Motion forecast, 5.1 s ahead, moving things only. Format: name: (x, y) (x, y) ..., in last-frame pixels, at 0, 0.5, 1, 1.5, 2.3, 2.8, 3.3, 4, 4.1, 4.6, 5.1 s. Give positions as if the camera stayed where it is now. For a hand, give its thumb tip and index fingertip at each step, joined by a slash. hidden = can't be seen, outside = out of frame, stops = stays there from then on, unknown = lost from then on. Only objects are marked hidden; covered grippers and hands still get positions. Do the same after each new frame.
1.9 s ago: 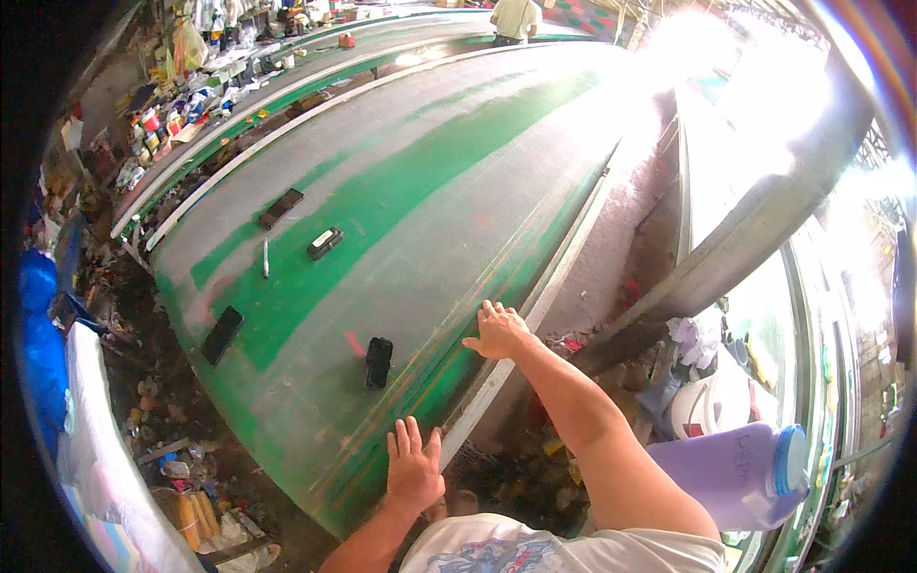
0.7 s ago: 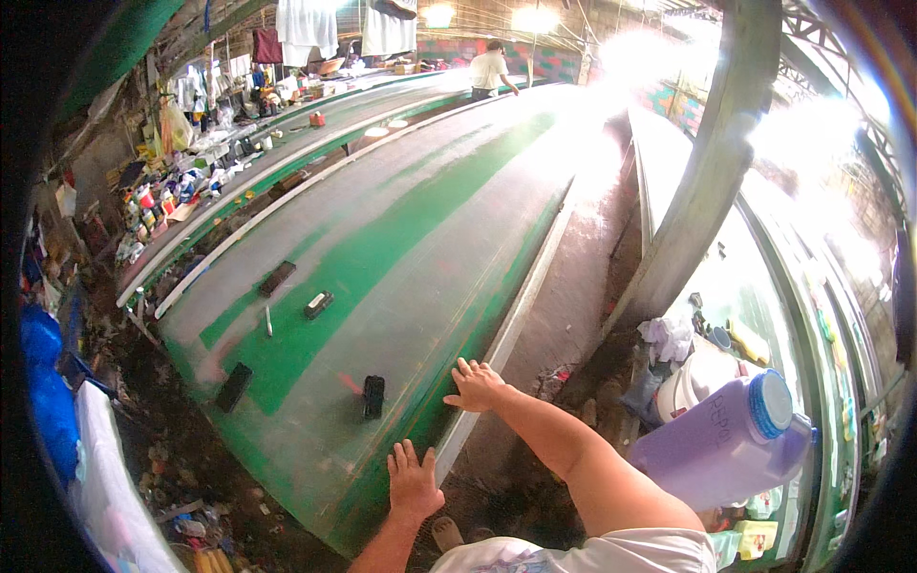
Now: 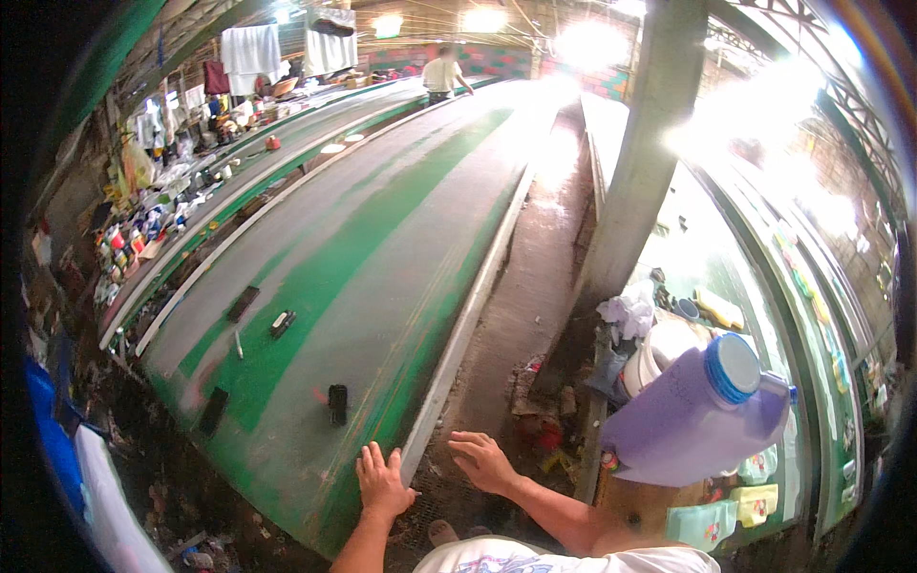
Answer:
left hand: (411, 490)/(395, 449) (399, 485)/(383, 445) (409, 482)/(393, 440) (407, 477)/(391, 435) outside outside outside (788, 538)/(795, 533) (795, 534)/(801, 528) (814, 539)/(818, 533) (818, 537)/(822, 534)
right hand: (456, 460)/(448, 442) (486, 514)/(478, 503) (501, 555)/(495, 544) (531, 572)/(527, 562) outside outside outside (791, 554)/(792, 548) (795, 549)/(796, 543) (812, 542)/(812, 538) (818, 542)/(814, 541)

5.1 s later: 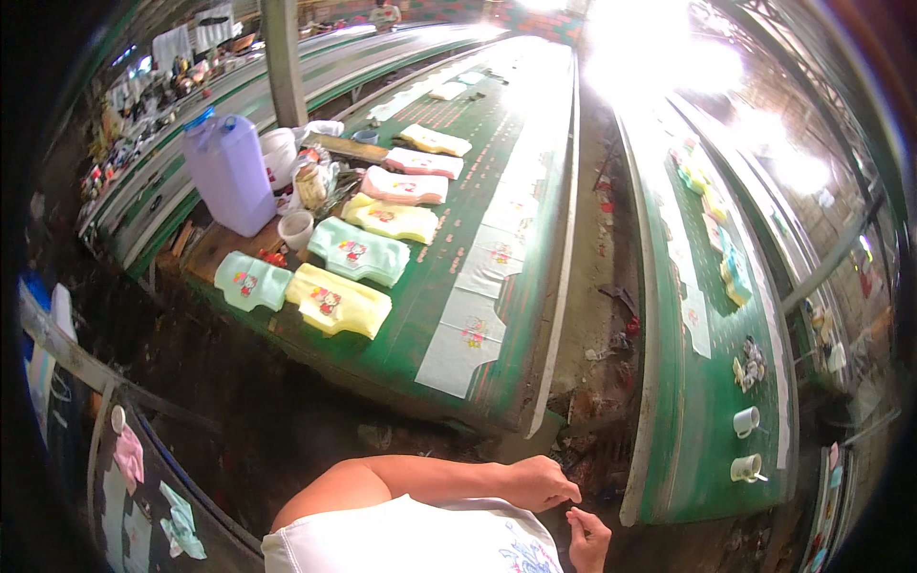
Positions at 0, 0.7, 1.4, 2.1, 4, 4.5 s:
left hand: (562, 500)/(576, 500) (586, 511)/(594, 511) (649, 556)/(660, 555) (656, 537)/(669, 536) (796, 505)/(796, 502) (793, 498)/(796, 494)
right hand: (575, 516)/(573, 510) (596, 522)/(596, 514) (667, 561)/(670, 553) (663, 561)/(664, 551) (789, 515)/(788, 509) (791, 489)/(788, 485)

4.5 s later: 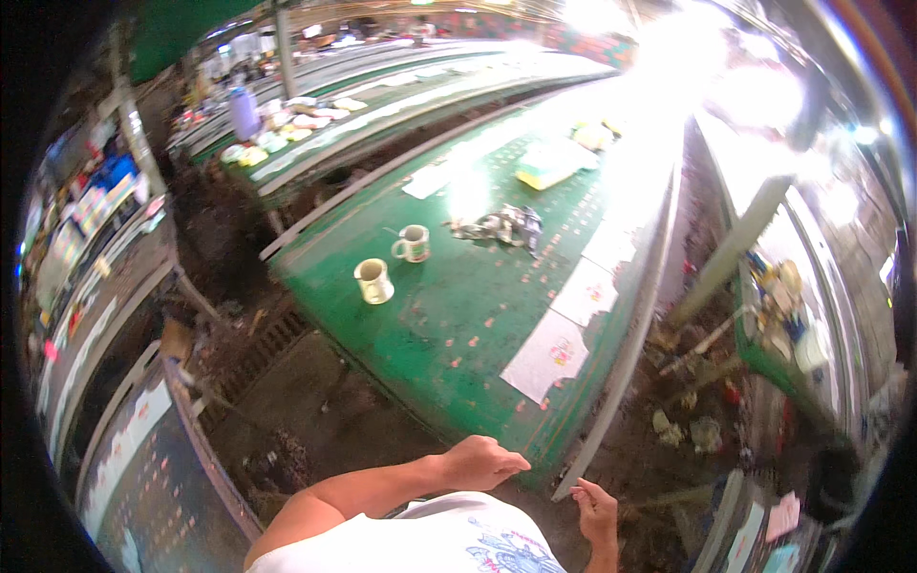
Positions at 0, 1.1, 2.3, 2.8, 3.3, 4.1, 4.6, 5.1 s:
left hand: (513, 473)/(523, 467) (240, 430)/(234, 417) (293, 543)/(285, 548) outside outside outside outside outside
right hand: (576, 489)/(576, 479) (297, 380)/(293, 379) (232, 530)/(232, 529) outside outside outside outside unknown

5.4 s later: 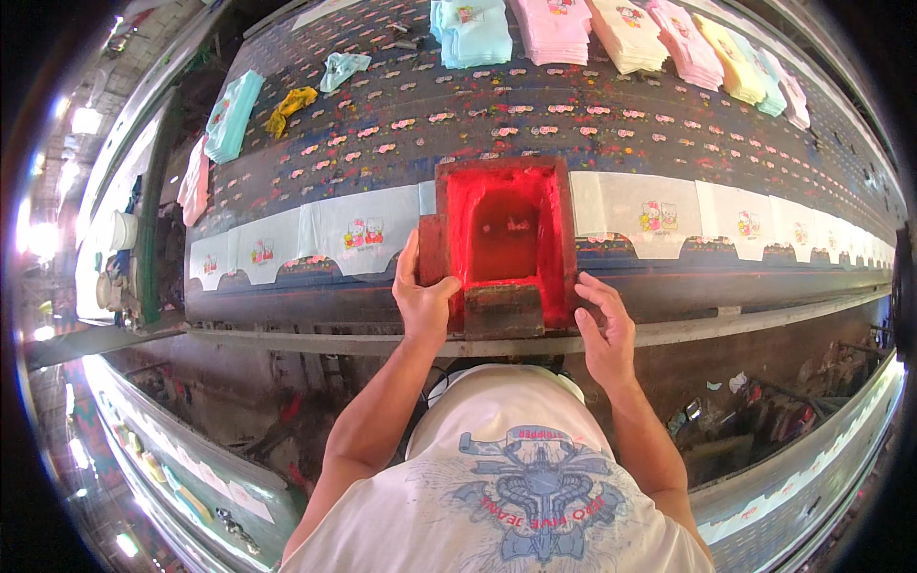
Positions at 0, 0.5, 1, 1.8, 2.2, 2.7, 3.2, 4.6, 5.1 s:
red-inked wooden screen printing frame: (506, 246) (507, 247) (508, 244) (507, 245) (502, 245) (505, 249) (599, 240) (677, 242) (674, 241)
dark wooden squeegee: (503, 309) (509, 310) (506, 301) (517, 198) (513, 264) (513, 308) (584, 305) (670, 284) (658, 204)
left hand: (454, 278)/(416, 231) (465, 279)/(429, 228) (469, 277)/(433, 228) (474, 275)/(436, 228) (470, 265)/(433, 229) (468, 270)/(430, 223) (534, 265)/(497, 211) (618, 266)/(584, 213) (620, 267)/(588, 215)
right hand: (578, 311)/(578, 288) (541, 345)/(526, 323) (537, 320)/(515, 295) (549, 205)/(518, 184) (538, 282)/(511, 258) (532, 335)/(523, 304) (627, 322)/(633, 291) (689, 289)/(669, 273) (677, 220)/(657, 200)

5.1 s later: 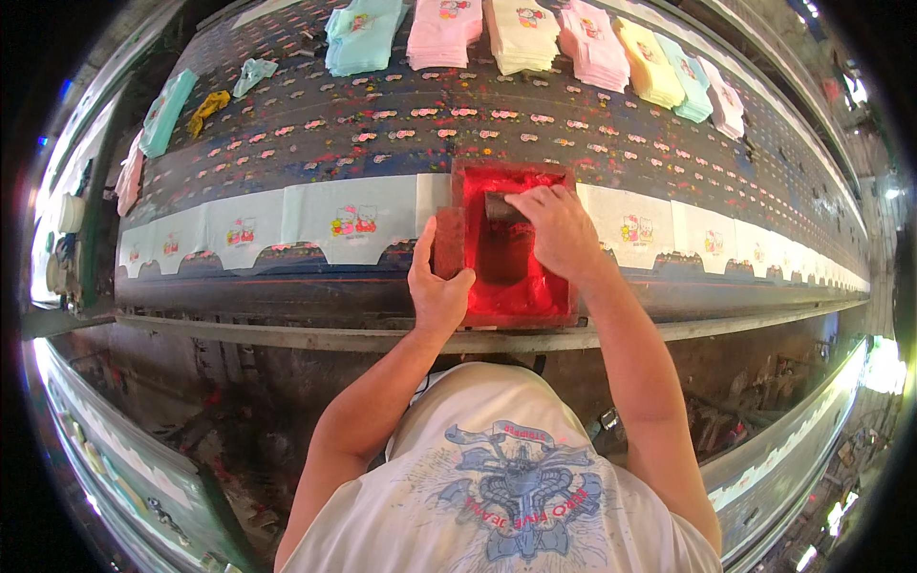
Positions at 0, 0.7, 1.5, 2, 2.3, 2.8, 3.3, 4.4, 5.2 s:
red-inked wooden screen printing frame: (513, 244) (511, 245) (631, 251) (625, 252) (630, 252) (636, 251) (636, 252) (710, 260) (702, 259)
dark wooden squeegee: (516, 206) (509, 308) (630, 307) (638, 307) (637, 304) (640, 214) (637, 293) (709, 304) (712, 302)
left hand: (467, 271)/(436, 218) (462, 267)/(428, 216) (587, 269)/(559, 219) (591, 273)/(560, 222) (593, 272)/(566, 223) (599, 262)/(574, 226) (602, 266)/(574, 224) (681, 275)/(664, 232) (683, 277)/(663, 233)
right hand: (539, 223)/(514, 201) (522, 336)/(514, 302) (659, 323)/(667, 296) (648, 335)/(654, 308) (655, 313)/(642, 293) (660, 227)/(645, 206) (651, 310)/(638, 286) (729, 318)/(733, 298) (719, 316)/(716, 297)

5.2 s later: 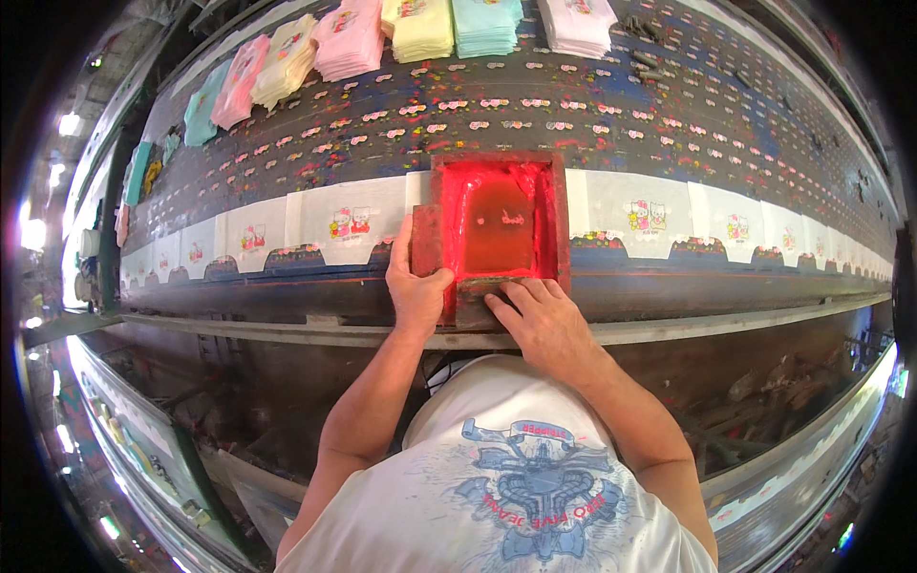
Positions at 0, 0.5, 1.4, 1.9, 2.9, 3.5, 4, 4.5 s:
red-inked wooden screen printing frame: (500, 239) (504, 237) (501, 239) (602, 236) (635, 240) (645, 235) stops
dark wooden squeegee: (493, 302) (504, 191) (504, 305) (602, 302) (650, 301) (653, 233) (649, 247) (648, 301)
left hand: (449, 268)/(411, 216) (449, 251)/(421, 215) (456, 259)/(416, 211) (549, 257)/(512, 200) (600, 262)/(562, 208) (606, 260)/(570, 207) (607, 249)/(571, 212) (606, 258)/(570, 209)
right hand: (515, 324)/(498, 295) (539, 201)/(509, 181) (529, 327)/(532, 295) (637, 323)/(646, 292) (657, 332)/(657, 304) (681, 238)/(662, 223) (668, 266)/(648, 240) (656, 332)/(652, 304)

